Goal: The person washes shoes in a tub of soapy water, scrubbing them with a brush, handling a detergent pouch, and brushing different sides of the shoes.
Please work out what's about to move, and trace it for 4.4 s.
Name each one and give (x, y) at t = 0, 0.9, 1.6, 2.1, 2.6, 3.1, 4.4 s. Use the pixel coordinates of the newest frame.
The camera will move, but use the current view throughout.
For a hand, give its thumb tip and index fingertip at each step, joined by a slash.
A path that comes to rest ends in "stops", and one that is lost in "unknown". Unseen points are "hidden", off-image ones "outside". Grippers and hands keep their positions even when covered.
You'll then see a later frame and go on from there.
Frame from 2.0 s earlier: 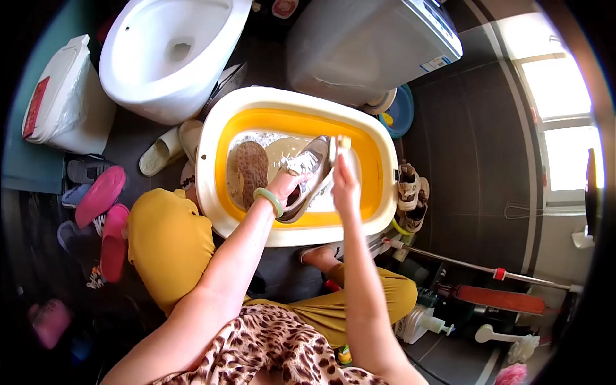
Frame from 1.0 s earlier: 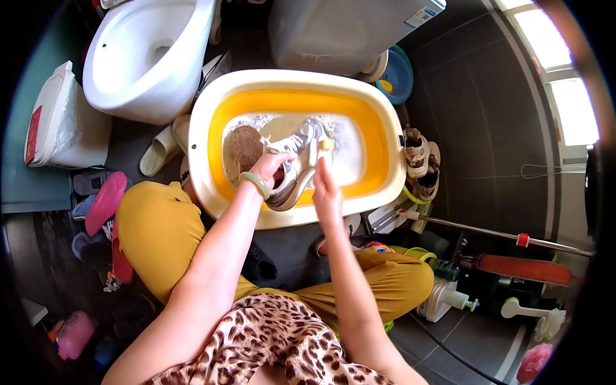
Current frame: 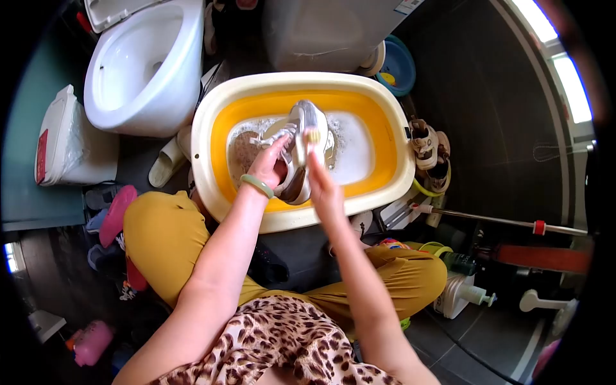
white and silver sneaker: (299, 148) (290, 126) (305, 132) (311, 137) (310, 137) (311, 145) (309, 131)
white shoe brush: (311, 144) (305, 158) (307, 113) (323, 117) (323, 132) (325, 137) (354, 136)
left hand: (279, 120)/(286, 117) (260, 109)/(277, 101) (279, 114)/(298, 110) (291, 114)/(303, 113) (298, 118)/(304, 113) (301, 127)/(306, 124) (311, 129)/(316, 145)
right hand: (302, 159)/(305, 140) (291, 169)/(297, 149) (300, 124)/(302, 107) (309, 129)/(313, 110) (308, 145)/(310, 124) (314, 149)/(313, 132) (346, 116)/(337, 129)

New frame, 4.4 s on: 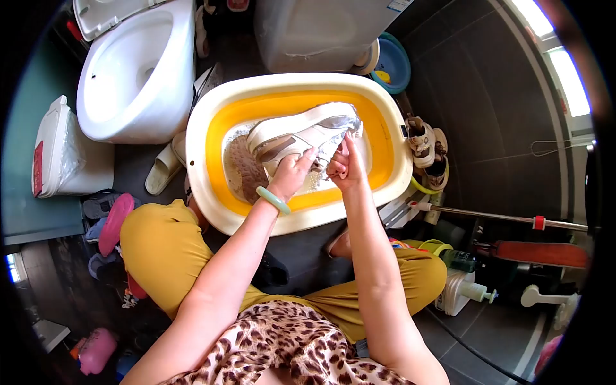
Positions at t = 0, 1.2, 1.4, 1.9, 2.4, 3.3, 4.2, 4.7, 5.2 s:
white and silver sneaker: (304, 135) (295, 149) (295, 148) (295, 148) (296, 144) (302, 141) (288, 139) (294, 149) (298, 148)
white shoe brush: (350, 138) (302, 149) (292, 147) (293, 150) (313, 145) (292, 140) (316, 127) (342, 136) (292, 148)
left hand: (306, 133)/(312, 148) (294, 151)/(298, 145) (291, 148)/(294, 145) (286, 148)/(289, 144) (292, 145)/(293, 141) (281, 130)/(290, 124) (276, 129)/(285, 124) stops
right hand: (342, 118)/(333, 131) (300, 161)/(302, 143) (290, 160)/(293, 142) (295, 163)/(293, 146) (308, 158)/(310, 140) (291, 157)/(295, 133) (309, 139)/(313, 122) (325, 143)/(329, 127) (294, 164)/(296, 144)

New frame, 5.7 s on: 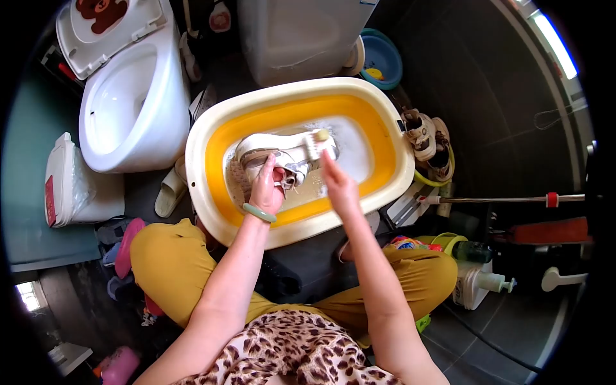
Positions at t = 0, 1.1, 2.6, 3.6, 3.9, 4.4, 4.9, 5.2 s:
white and silver sneaker: (287, 155) (290, 153) (285, 150) (290, 157) (290, 157) (288, 155) (316, 155) (325, 151)
white shoe brush: (319, 144) (295, 149) (295, 155) (306, 146) (333, 145) (296, 159) (303, 148) (307, 150)
left hand: (261, 141)/(269, 140) (266, 139)/(274, 142) (265, 136)/(274, 137) (259, 140)/(267, 152) (256, 141)/(264, 155) (251, 140)/(260, 152) (254, 132)/(282, 128) (277, 131)/(298, 128)
right hand: (314, 155)/(317, 135) (294, 166)/(295, 145) (291, 172)/(293, 150) (300, 157)/(303, 141) (318, 154)/(321, 136) (296, 173)/(295, 155) (302, 163)/(302, 143) (300, 167)/(299, 146)

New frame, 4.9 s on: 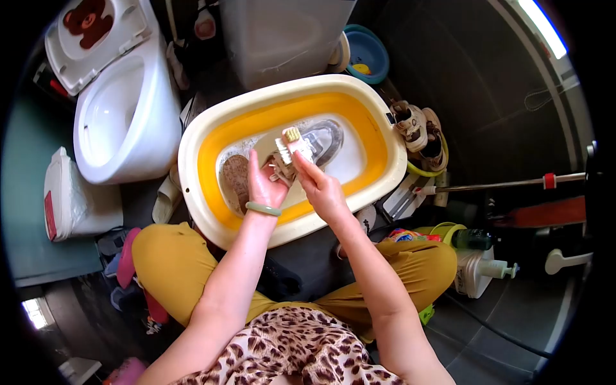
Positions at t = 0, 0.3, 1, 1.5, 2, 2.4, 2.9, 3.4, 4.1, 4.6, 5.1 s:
white and silver sneaker: (306, 152) (315, 147) (282, 153) (281, 149) (299, 158) (289, 152) (289, 149) (299, 144) (287, 141) stops
white shoe brush: (293, 145) (296, 147) (315, 131) (299, 129) (312, 105) (320, 136) (289, 170) (281, 145) (307, 150) (289, 168) (286, 160)
left hand: (243, 133)/(271, 128) (266, 131)/(286, 126) (242, 126)/(271, 114) (242, 129)/(271, 116) (273, 133)/(284, 131) (265, 125)/(277, 123) (258, 135)/(273, 133) (267, 136)/(276, 131) (253, 132)/(265, 125) (256, 135)/(272, 133) (261, 130)/(276, 129)
right hand: (292, 160)/(290, 141) (290, 164)/(288, 144) (295, 160)/(311, 128) (282, 153)/(283, 155) (304, 128)/(310, 130) (307, 161)/(320, 134) (286, 190)/(284, 171) (277, 157)/(273, 142) (301, 178)/(298, 156) (283, 185)/(279, 170) (286, 174)/(281, 156)

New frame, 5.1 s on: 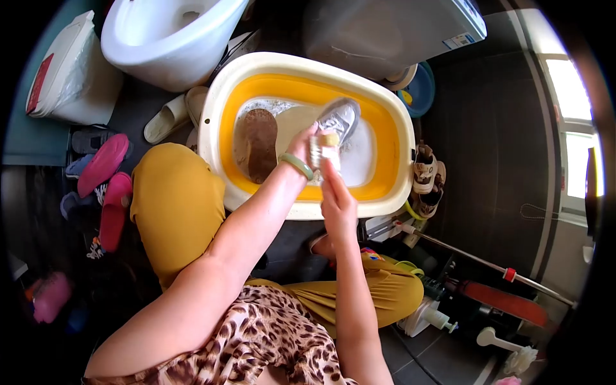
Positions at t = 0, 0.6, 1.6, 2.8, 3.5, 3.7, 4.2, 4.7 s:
white and silver sneaker: (329, 130) (330, 138) (324, 136) (331, 136) (331, 130) (331, 142) (334, 148) (329, 148)
white shoe brush: (327, 152) (338, 125) (326, 149) (321, 156) (323, 143) (353, 139) (343, 129) (346, 128)
left hand: (311, 109)/(325, 116) (313, 115)/(325, 112) (313, 117)/(323, 118) (301, 116)/(316, 121) (301, 107)/(314, 109) (306, 112)/(322, 114) (320, 117)/(332, 116) (313, 120)/(326, 120)
right hand: (320, 164)/(323, 146) (325, 130)/(331, 117) (316, 161)/(319, 144) (308, 168)/(311, 152) (317, 152)/(321, 134) (342, 151)/(348, 134) (333, 139)/(339, 123) (336, 136)/(343, 121)

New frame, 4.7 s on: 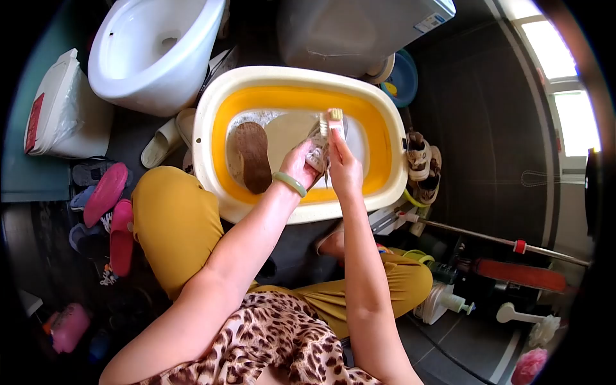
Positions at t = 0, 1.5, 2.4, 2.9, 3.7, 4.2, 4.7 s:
white and silver sneaker: (320, 147) (328, 140) (324, 148) (323, 147) (307, 151) stops
white shoe brush: (333, 125) (328, 143) (343, 127) (348, 122) (334, 147) (358, 146) (309, 143)
left hand: (300, 123)/(313, 121) (304, 121)/(317, 121) (303, 123)/(315, 122) (306, 120)/(315, 119) (310, 135)/(315, 137) (319, 151)/(316, 146) (318, 159)/(319, 144)
right hand: (324, 135)/(329, 119) (319, 158)/(321, 139) (327, 142)/(328, 127) (333, 132)/(337, 114) (327, 157)/(328, 140) (345, 150)/(348, 136) (315, 156)/(313, 137)

